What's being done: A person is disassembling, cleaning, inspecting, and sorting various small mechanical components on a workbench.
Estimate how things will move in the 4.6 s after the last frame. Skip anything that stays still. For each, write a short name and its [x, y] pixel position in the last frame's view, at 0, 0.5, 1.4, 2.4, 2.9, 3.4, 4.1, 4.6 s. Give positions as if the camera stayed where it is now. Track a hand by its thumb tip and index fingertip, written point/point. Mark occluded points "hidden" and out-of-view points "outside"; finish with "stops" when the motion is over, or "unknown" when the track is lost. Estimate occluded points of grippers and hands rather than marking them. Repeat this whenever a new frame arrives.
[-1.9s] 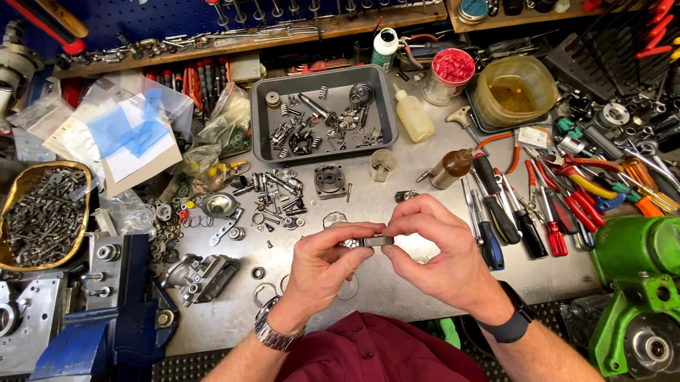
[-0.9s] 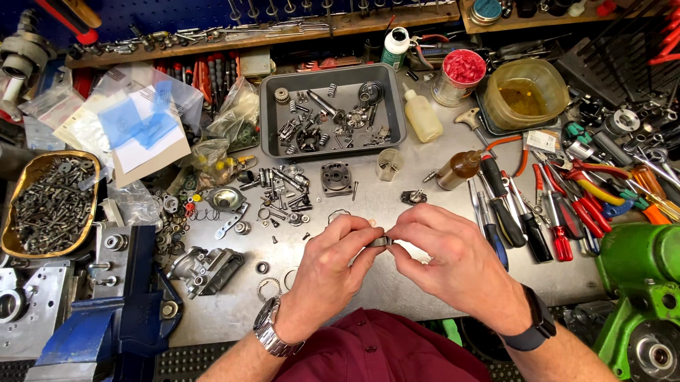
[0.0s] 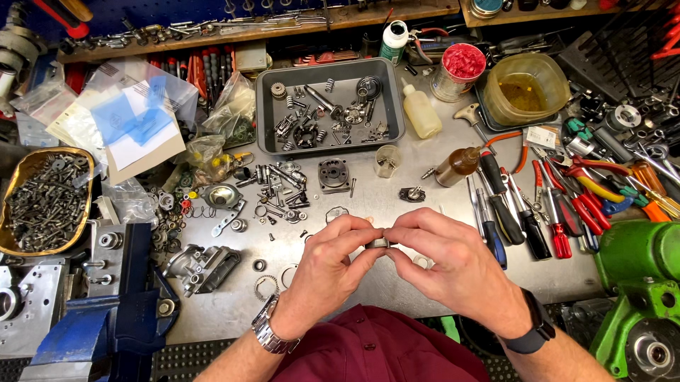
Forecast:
slotted steel rotor disc: [379, 243] [382, 245] [380, 251] [376, 249] [374, 249] [374, 256] stops
left hand: [381, 250]/[384, 235] [381, 251]/[384, 236] [378, 255]/[382, 242] [377, 256]/[379, 245] [372, 249]/[376, 239] [372, 259]/[373, 251] stops
right hand: [389, 253]/[382, 236] [386, 250]/[385, 239] [387, 254]/[384, 246] [388, 254]/[386, 244] [387, 252]/[380, 242] [381, 262]/[372, 246] [386, 265]/[382, 256] [379, 266]/[378, 253]

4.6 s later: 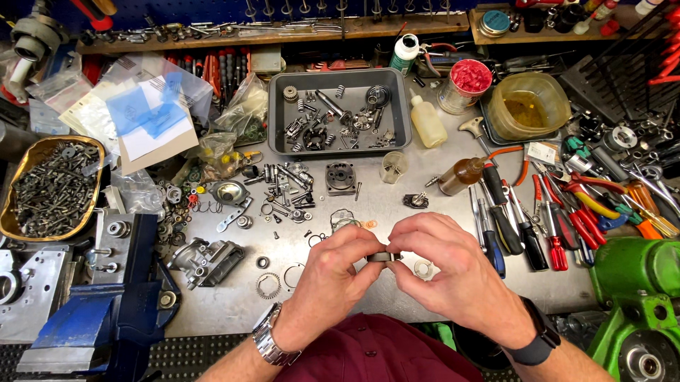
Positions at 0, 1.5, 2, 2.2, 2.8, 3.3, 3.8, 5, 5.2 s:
slotted steel rotor disc: [382, 257] [383, 256] [386, 254] [387, 252] [382, 252] [383, 255] [384, 254] [371, 247] [376, 249]
left hand: [382, 258]/[386, 249] [387, 259]/[386, 250] [387, 259]/[392, 248] [389, 259]/[389, 251] [381, 254]/[387, 243] [381, 256]/[388, 247] [381, 258]/[389, 246] [365, 240]/[365, 251] [369, 239]/[370, 251]
right hand: [389, 262]/[389, 250] [388, 267]/[388, 245] [391, 261]/[393, 251] [396, 258]/[399, 249] [393, 256]/[392, 247] [393, 259]/[392, 248] [392, 261]/[392, 249] [388, 257]/[388, 227] [374, 267]/[380, 222]

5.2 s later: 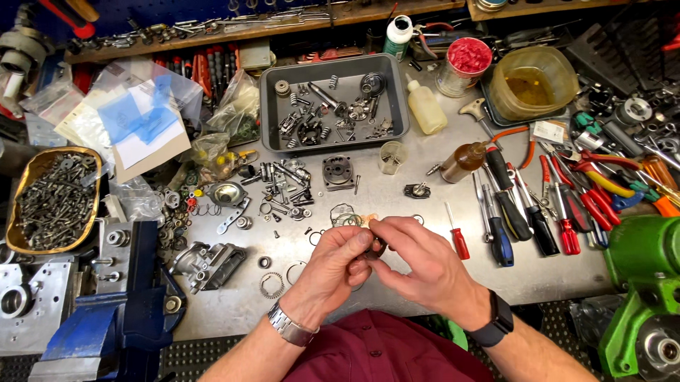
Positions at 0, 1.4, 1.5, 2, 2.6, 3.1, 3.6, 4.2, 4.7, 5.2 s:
slotted steel rotor disc: [375, 245] [369, 248] [368, 260] [370, 272] [376, 284] [374, 282] [362, 295] [361, 269] stops
left hand: [368, 234]/[370, 246] [345, 261]/[344, 246] [339, 272]/[336, 257] [355, 291]/[350, 256] [364, 325]/[362, 277] [360, 296]/[355, 277] [357, 282]/[350, 277] [354, 284]/[347, 260] [350, 283]/[345, 255] [302, 285]/[292, 250]
right hand: [374, 263]/[377, 217] [368, 261]/[370, 235] [368, 272]/[369, 249] [372, 285]/[371, 262] [374, 298]/[369, 273] [372, 294]/[367, 269] [366, 307]/[359, 284] [361, 281]/[361, 260] [363, 282]/[359, 261] [375, 277]/[376, 255]

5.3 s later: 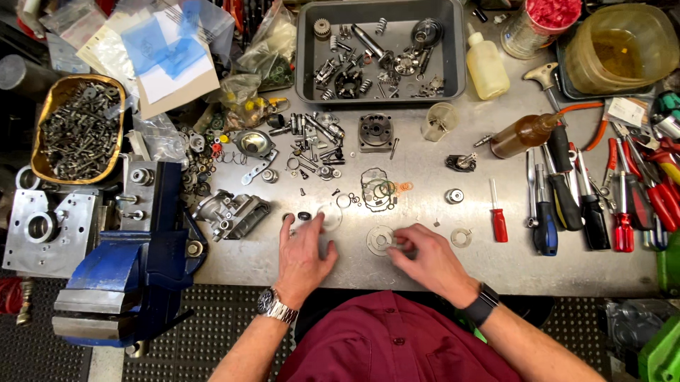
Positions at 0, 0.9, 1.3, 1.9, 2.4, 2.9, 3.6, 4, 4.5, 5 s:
steel eccentric ring with holes: [328, 218] [371, 216] [393, 226] [428, 223] [385, 241] stops
small steel rotor vane: [437, 223] [437, 223] [437, 223] [437, 223] [437, 223] [437, 223] [436, 223] [426, 242] [427, 253] [422, 251]
left hand: [329, 241]/[324, 212] [375, 225]/[353, 197] [374, 232]/[379, 214] [359, 239]/[360, 215] [373, 263]/[365, 226] [381, 261]/[374, 219] [389, 260]/[388, 213] [420, 249]/[423, 243] [421, 259]/[427, 248] [416, 257]/[422, 249]
right hand: [393, 252]/[396, 235] [392, 216]/[386, 206] [414, 213]/[399, 207] [419, 245]/[438, 207] [395, 260]/[384, 225] [396, 261]/[387, 227] [438, 230]/[439, 228] [428, 248]/[430, 241] [432, 253]/[440, 255] [429, 252]/[427, 248]

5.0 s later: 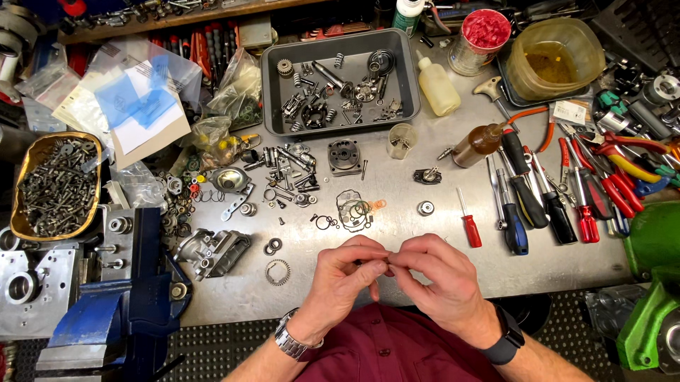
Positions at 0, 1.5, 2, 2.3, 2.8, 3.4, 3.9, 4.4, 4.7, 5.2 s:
small steel rotor vane: [387, 260] [372, 251] [374, 258] [372, 258] [369, 260] hidden hidden hidden hidden hidden
small steel rotor vane: hidden hidden hidden hidden hidden hidden [414, 229] [399, 240] [381, 259] [384, 265]
left hand: [385, 266]/[389, 259] [374, 260]/[373, 252] [364, 276]/[354, 235] [369, 273]/[354, 231] [366, 274]/[358, 234] [365, 271]/[365, 261] [368, 270]/[363, 261] [372, 272]/[364, 256] [381, 269]/[379, 256] [381, 268]/[383, 261]
right hand: [394, 260]/[391, 257] [384, 250]/[379, 254] [376, 264]/[376, 260] [373, 264]/[375, 261] [371, 261]/[372, 261] [378, 269]/[374, 264] [414, 240]/[411, 232] [405, 246]/[405, 242] [385, 266]/[382, 256] [389, 267]/[387, 263]

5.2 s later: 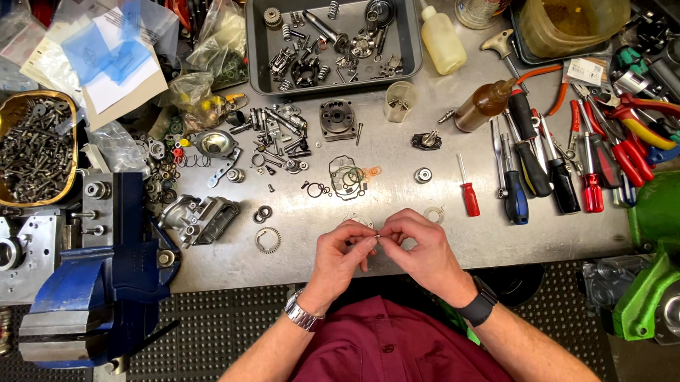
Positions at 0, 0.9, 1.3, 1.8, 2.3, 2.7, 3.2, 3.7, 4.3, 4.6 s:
small steel rotor vane: [377, 236] [375, 238] [372, 238] [368, 220] [354, 218] [357, 219] hidden hidden hidden hidden
left hand: [375, 240]/[377, 232] [374, 242]/[374, 237] [370, 243]/[372, 235] [354, 245]/[348, 232] [355, 248]/[356, 233] [351, 249]/[354, 233] [349, 253]/[354, 234] [353, 253]/[354, 232] [364, 256]/[360, 231] [357, 249]/[356, 232]
right hand: [383, 238]/[381, 234] [380, 243]/[375, 240] [376, 242]/[372, 239] [373, 222]/[367, 218] [361, 220]/[364, 220] [363, 223]/[363, 223] [369, 229]/[363, 225] [368, 237]/[365, 233] [392, 203]/[389, 197] [392, 205]/[389, 199]

